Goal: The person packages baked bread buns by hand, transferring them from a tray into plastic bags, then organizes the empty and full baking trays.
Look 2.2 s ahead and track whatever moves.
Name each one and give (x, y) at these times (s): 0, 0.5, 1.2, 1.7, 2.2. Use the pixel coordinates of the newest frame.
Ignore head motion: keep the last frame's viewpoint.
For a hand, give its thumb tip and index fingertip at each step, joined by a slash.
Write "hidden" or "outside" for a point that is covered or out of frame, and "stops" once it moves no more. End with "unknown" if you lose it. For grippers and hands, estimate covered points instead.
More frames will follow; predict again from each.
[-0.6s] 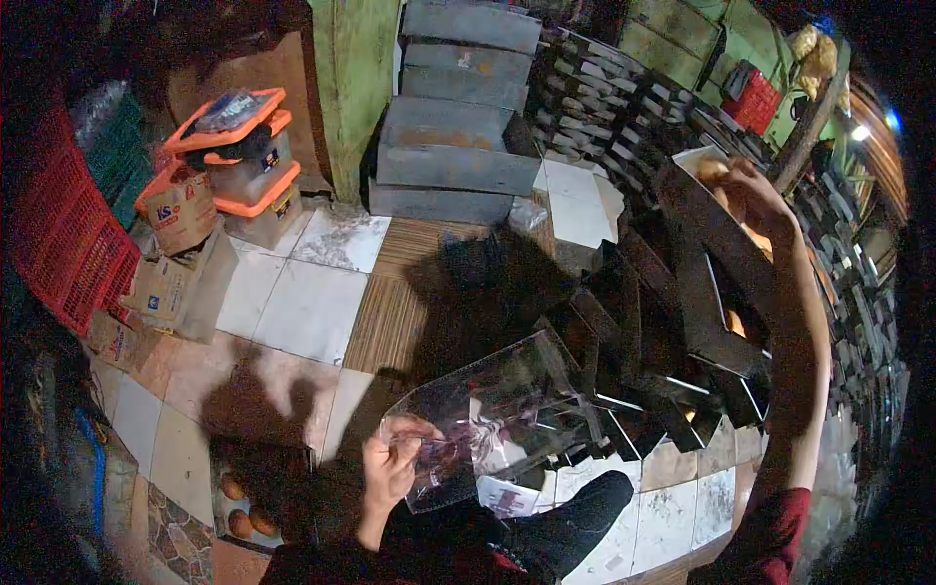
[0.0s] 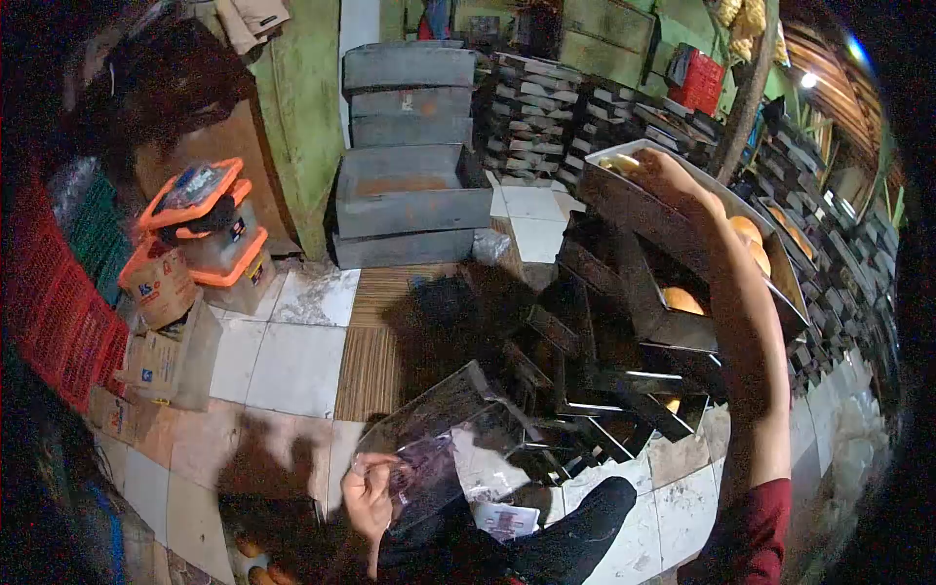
clear plastic bag: (436, 443) (482, 450) (498, 485) (515, 431) (491, 439)
golden bread bun: (626, 162) (603, 414) (550, 472) (510, 495) (489, 478)
left hand: (382, 465)/(390, 461) (416, 448)/(423, 443) (474, 492)/(475, 445) (495, 457)/(495, 422) (491, 475)/(458, 422)
right hand: (627, 173)/(627, 160) (616, 382)/(601, 363) (552, 490)/(567, 454) (500, 539)/(520, 498) (483, 529)/(479, 496)

